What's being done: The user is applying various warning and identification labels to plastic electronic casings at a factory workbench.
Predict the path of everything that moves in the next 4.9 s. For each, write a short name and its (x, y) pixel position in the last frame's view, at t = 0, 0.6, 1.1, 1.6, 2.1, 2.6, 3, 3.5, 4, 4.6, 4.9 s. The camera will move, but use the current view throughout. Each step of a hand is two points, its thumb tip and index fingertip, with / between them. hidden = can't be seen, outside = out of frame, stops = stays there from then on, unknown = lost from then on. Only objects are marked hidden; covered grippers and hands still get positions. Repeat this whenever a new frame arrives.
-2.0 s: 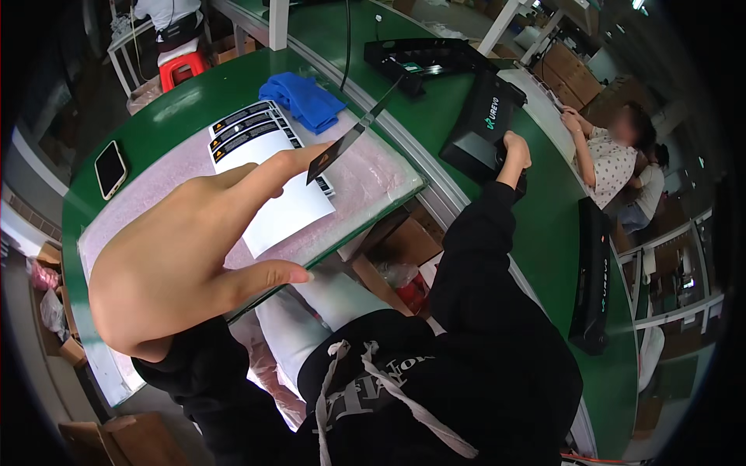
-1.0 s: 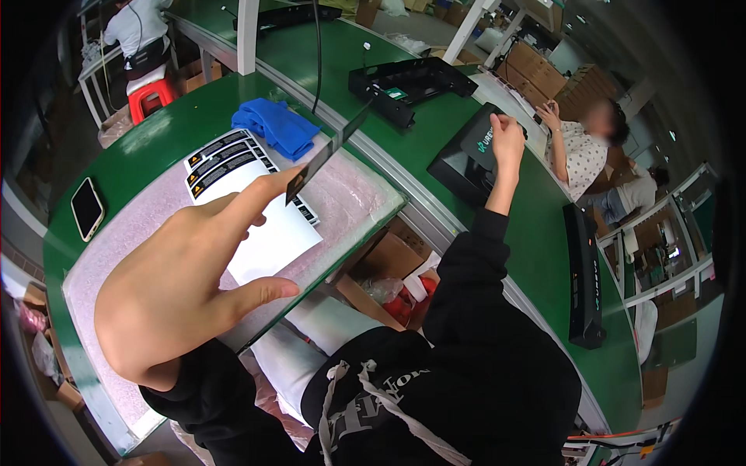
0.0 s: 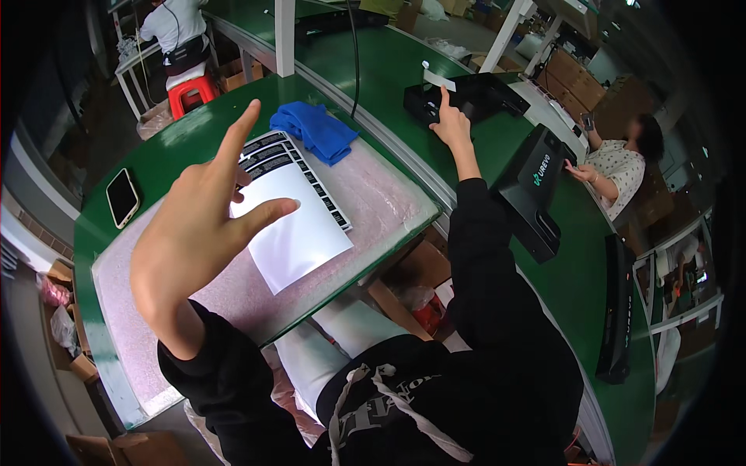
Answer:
black UREVO plastic casing: (466, 99) (409, 163) (284, 197) (286, 235) (352, 282) (336, 276) (353, 275) (355, 271) (352, 270) (384, 260) (385, 257)
black warning label: (438, 80) (481, 85) (477, 76) (404, 139) (566, 144) (408, 217) (401, 229) (399, 230) (401, 231) (397, 228) (394, 228)
left hand: (285, 205)/(252, 107) (323, 178)/(280, 156) (136, 339)/(92, 312) (197, 417)/(185, 415) (354, 317)/(309, 272) (354, 296)/(310, 261) (363, 286)/(315, 252) (350, 284)/(311, 259) (357, 273)/(312, 252) (344, 273)/(321, 257) (339, 273)/(299, 257)
right hand: (432, 127)/(448, 88) (406, 186)/(482, 95) (463, 105)/(487, 61) (423, 182)/(413, 122) (558, 162)/(528, 156) (414, 207)/(436, 188) (406, 217)/(428, 199) (405, 217)/(431, 200) (408, 215)/(429, 198) (423, 209)/(412, 139) (423, 209)/(414, 132)

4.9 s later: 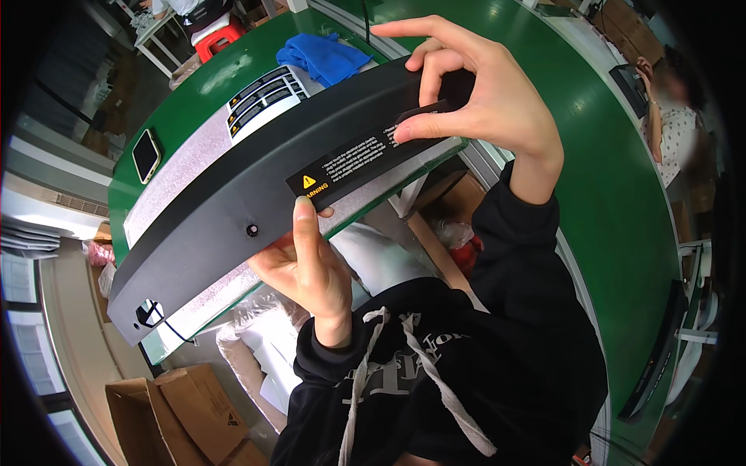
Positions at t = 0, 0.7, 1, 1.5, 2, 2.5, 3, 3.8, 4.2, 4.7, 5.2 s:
black UREVO plastic casing: (256, 192) (268, 183) (278, 180) (267, 181) (499, 96) (561, 89) (538, 70) (533, 143) stops
black warning label: (359, 155) (368, 149) (377, 146) (369, 147) (515, 200) hidden hidden hidden hidden hidden hidden
black warning label: hidden hidden hidden hidden hidden hidden hidden hidden hidden (202, 298) (247, 218)
black warning label: hidden hidden hidden hidden hidden hidden hidden hidden hidden (172, 291) (229, 198)
mostly empty white label backing sheet: (265, 114) (265, 114) (265, 114) (265, 114) (265, 114) (265, 114) (308, 141) (168, 225) (193, 271) (244, 300) (277, 381)
left hand: (298, 206)/(257, 190) (296, 204)/(255, 188) (303, 207)/(268, 190) (297, 200)/(268, 186) (474, 144)/(461, 35) (284, 79)/(280, 88) (233, 106)/(236, 113) (201, 253)/(192, 247) (196, 302)/(187, 298) (192, 362)/(194, 361) (304, 396)/(302, 401)
right hand: (401, 132)/(381, 39) (447, 105)/(481, 21) (329, 210)/(307, 191) (508, 106)/(500, 47) (614, 180)/(553, 163) (625, 137)/(592, 153) (580, 81)/(572, 105) (234, 254)/(214, 232) (218, 291)/(211, 278) (218, 288)/(216, 266) (290, 148)/(294, 139)

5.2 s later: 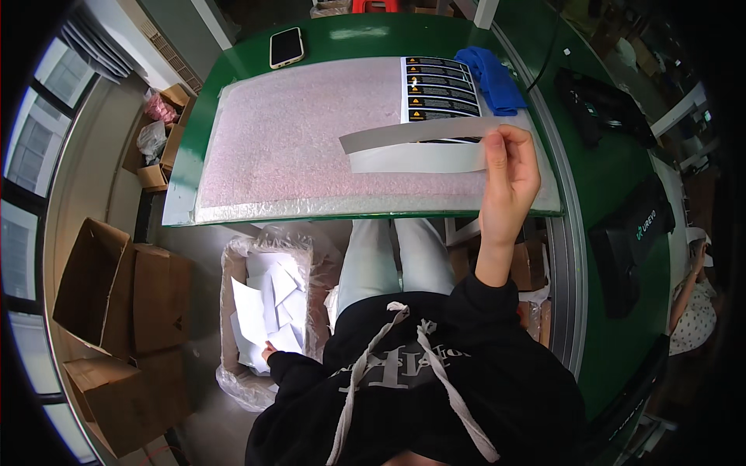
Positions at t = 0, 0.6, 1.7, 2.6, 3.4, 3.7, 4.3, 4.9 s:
black UREVO plastic casing: (600, 107) (600, 107) (600, 107) (619, 160) (623, 54) (431, 22) (425, 108) (461, 137)
black warning label: (414, 158) (412, 252) (430, 236) (606, 99) (514, 31) outside (308, 141) (493, 167)
black warning label: (410, 132) (380, 182) (433, 166) (322, 133) (297, 172) (206, 200) (176, 192) (299, 50)
mostly empty white label backing sheet: (251, 315) (276, 286) (276, 286) (276, 286) hidden hidden hidden hidden
left hand: (266, 342)/(261, 345) (346, 289)/(376, 200) (396, 242)/(392, 185) (326, 186)/(313, 166) (313, 220)/(280, 197) (249, 267)/(207, 254) (332, 203)/(250, 184) (409, 150)/(342, 109)
right hand: (494, 136)/(495, 131) (422, 215)/(436, 209) (451, 231)/(462, 225) (616, 133)/(611, 99) unknown

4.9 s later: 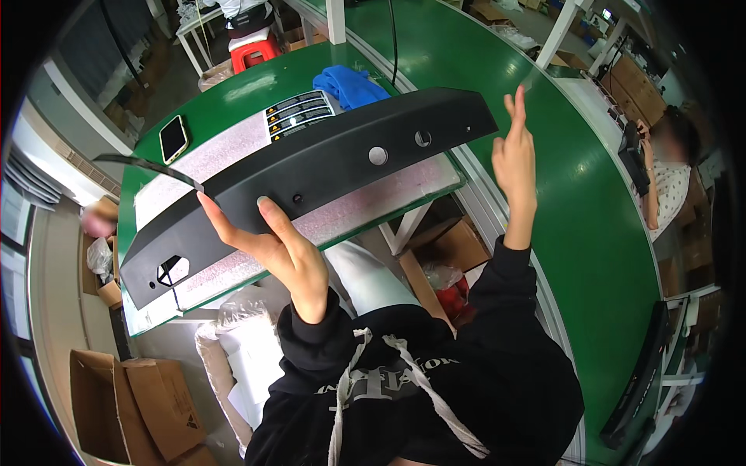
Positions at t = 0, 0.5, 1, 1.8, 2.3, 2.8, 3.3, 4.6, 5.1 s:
black UREVO plastic casing: (303, 169) (303, 168) (304, 163) (308, 154) (316, 156) (338, 150) (337, 149) (330, 174) (530, 135)
black warning label: (319, 186) (467, 154) (386, 155) (383, 155) (387, 157) (388, 154) (382, 159) (439, 234) (504, 127)
black warning label: (149, 165) (183, 148) (188, 146) (212, 126) (209, 127) (219, 121) (215, 124) (172, 132) (306, 130)
left hand: (261, 203)/(197, 196) (317, 195)/(215, 179) (332, 202)/(219, 180) (335, 184)/(236, 164) (335, 186)/(238, 165) (333, 182)/(242, 162) (328, 187)/(236, 169) (377, 214)/(216, 161) (421, 126)/(375, 41)
right hand: (508, 139)/(522, 91) (473, 137)/(472, 139) (385, 146)/(407, 136) (385, 148)/(403, 135) (406, 144)/(401, 93) (401, 144)/(397, 85) (441, 127)/(473, 89) (572, 155)/(528, 128) (605, 213)/(551, 213)

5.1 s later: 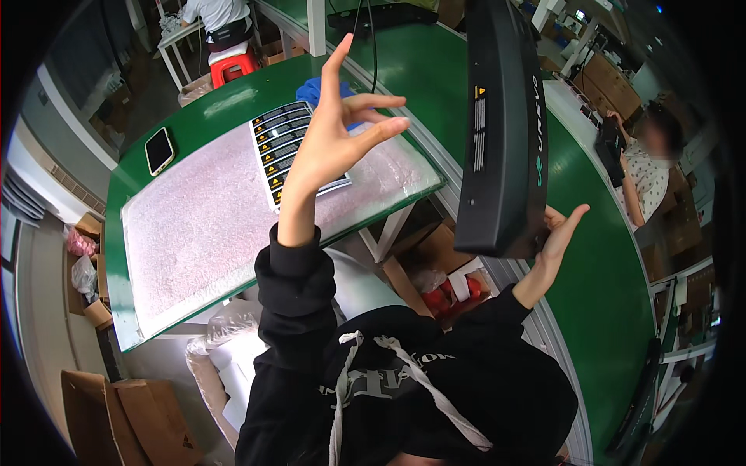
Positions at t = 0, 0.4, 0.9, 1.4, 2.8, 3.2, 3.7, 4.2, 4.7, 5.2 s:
black UREVO plastic casing: (505, 134) (518, 143) (505, 141) stops
black warning label: (299, 135) (356, 142) (368, 164) (342, 110) (254, 51) (270, 33) (270, 26) hidden hidden hidden
full sheet of warning labels: (286, 151) (286, 151) (286, 151) (286, 151) (276, 135) (242, 88) (220, 88) (142, 131) (143, 105) (276, 127)
left hand: (405, 130)/(359, 50) (326, 195)/(324, 156) (341, 210)/(339, 178) (242, 142)/(217, 119) (237, 142)/(237, 146) (215, 117)/(222, 116) (232, 114)/(236, 112) (202, 116)/(201, 119) (201, 115)/(202, 118) (246, 155)/(251, 160)
right hand: (581, 202)/(529, 207) (554, 143)/(538, 169) (412, 154)/(409, 143) (359, 143)/(352, 117) (262, 108)/(272, 55) (257, 76)/(277, 31) (257, 54)/outside (214, 116)/(216, 46) (208, 105)/(217, 30) outside

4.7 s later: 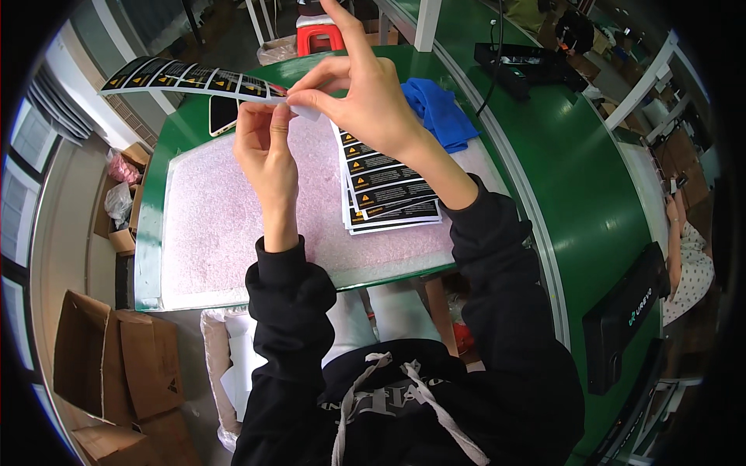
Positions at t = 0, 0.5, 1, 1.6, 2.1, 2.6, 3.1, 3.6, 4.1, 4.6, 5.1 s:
black UREVO plastic casing: (528, 66) (528, 66) (528, 66) (528, 66) (528, 66) (528, 66) (565, 111) (550, 245) (475, 281) (372, 271) (384, 265)
black warning label: hidden hidden (284, 3) (218, 90) outside (513, 46) (568, 88) (550, 170) (597, 81) (571, 115) (592, 206)
black warning label: hidden (463, 20) (308, 36) (237, 113) (270, 117) (223, 121) (250, 172) (350, 154) (157, 246) (66, 210) (137, 332)
black warning label: hidden (470, 39) (421, 38) (303, 56) (331, 169) (283, 161) (291, 157) (354, 178) (205, 211) (95, 201) (208, 281)
full sheet of warning labels: (204, 79) (369, 135) (369, 144) stops
left hand: (282, 103)/(283, 108) (327, 158)/(331, 164) (271, 93)/(317, 56) (234, 125)/(238, 81) (296, 182)/(258, 135) (260, 202)/(226, 165) (356, 211)/(278, 185) (475, 215)/(375, 169) (367, 298)/(186, 238) (153, 238)/(90, 225) (354, 309)/(249, 390)
right hand: (294, 98)/(324, 2) (497, 11)/outside (329, 73)/(308, 17) (293, 121)/(249, 77) (318, 98)/outside (484, 54)/outside (540, 130)/(570, 92) (488, 280)/(576, 211) (580, 144)/(605, 95) (542, 160)/(603, 154) (514, 204)/(604, 229)

